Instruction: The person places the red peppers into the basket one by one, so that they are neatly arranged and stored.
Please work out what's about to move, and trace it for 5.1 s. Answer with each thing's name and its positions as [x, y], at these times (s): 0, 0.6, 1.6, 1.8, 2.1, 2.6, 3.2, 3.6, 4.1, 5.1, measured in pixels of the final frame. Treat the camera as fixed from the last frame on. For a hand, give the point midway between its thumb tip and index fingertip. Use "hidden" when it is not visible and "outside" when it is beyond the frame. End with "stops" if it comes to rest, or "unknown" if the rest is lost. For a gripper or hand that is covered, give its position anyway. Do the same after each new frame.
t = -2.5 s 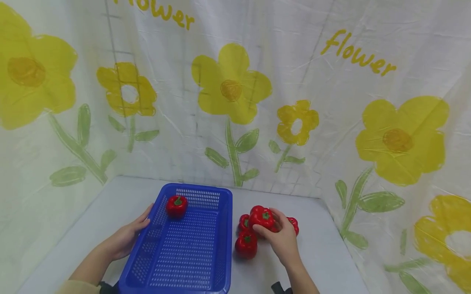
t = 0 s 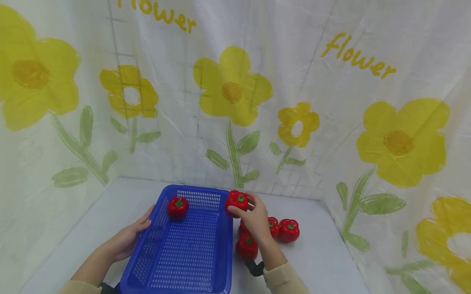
red bell pepper: [237, 203] [227, 201] [216, 198] [214, 197] [209, 198] [205, 198] [201, 198] [200, 200] [198, 203] [197, 205]
right hand: [235, 198] [226, 196] [214, 193] [212, 193] [206, 193] [202, 194] [199, 195] [196, 199] [195, 201] [194, 203]

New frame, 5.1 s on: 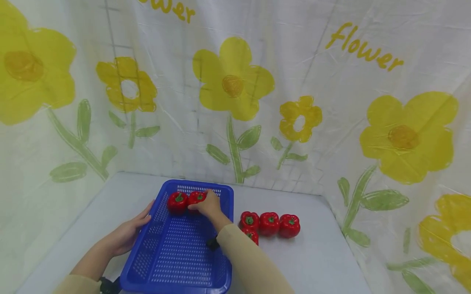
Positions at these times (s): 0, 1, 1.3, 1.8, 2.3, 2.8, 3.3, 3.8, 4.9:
right hand: [194, 199] [196, 192] [195, 188] [196, 185] [200, 185] [206, 188] [210, 192] [216, 195] [232, 206]

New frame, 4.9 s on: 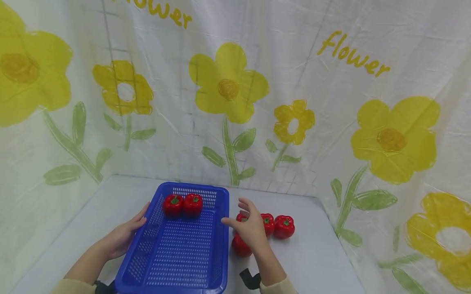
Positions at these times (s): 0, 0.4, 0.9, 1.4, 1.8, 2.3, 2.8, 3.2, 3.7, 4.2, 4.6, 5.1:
red bell pepper: [241, 245] [241, 245] [241, 245] [241, 245] [241, 245] [245, 241] [245, 241] [245, 240] [246, 238] [245, 233] [242, 227] [240, 223]
right hand: [228, 207] [232, 211] [238, 218] [243, 227] [243, 232] [241, 237] [242, 239] [243, 238] [245, 233] [245, 228] [242, 222] [239, 218]

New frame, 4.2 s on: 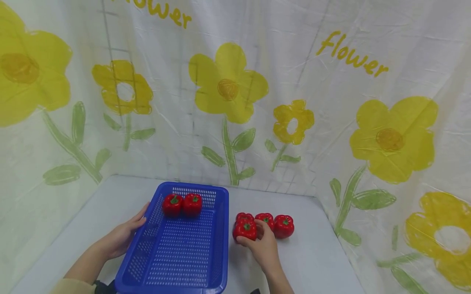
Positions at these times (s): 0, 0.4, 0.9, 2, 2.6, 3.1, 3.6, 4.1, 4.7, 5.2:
red bell pepper: [245, 232] [243, 226] [240, 221] [230, 212] [222, 209] [216, 206] [210, 206] [204, 205] [194, 202] [187, 201]
right hand: [244, 228] [242, 222] [239, 218] [229, 207] [220, 205] [213, 203] [207, 203] [200, 200] [191, 198] [183, 198]

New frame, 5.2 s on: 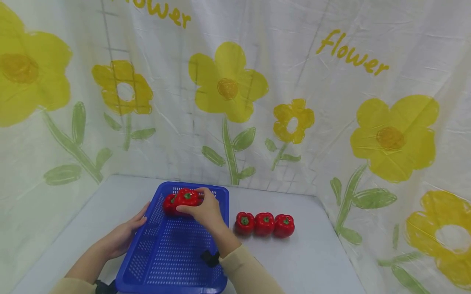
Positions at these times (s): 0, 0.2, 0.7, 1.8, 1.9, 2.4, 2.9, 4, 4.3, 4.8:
red bell pepper: [187, 201] [184, 201] [178, 204] [169, 209] [168, 210] [164, 213] [164, 213] [166, 217] stops
right hand: [183, 198] [181, 198] [175, 200] [168, 206] [167, 207] [161, 209] [162, 209] [164, 215] stops

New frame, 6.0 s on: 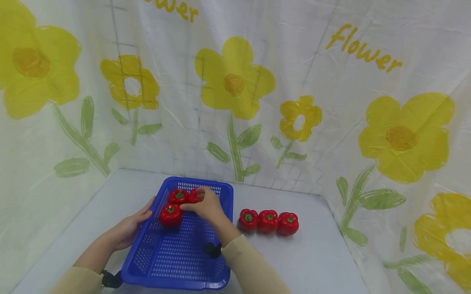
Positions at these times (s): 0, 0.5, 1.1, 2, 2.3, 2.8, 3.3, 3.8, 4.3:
right hand: [186, 198] [198, 193] [213, 194] [233, 194] [240, 195] [256, 199] [265, 199] [279, 202] [287, 207]

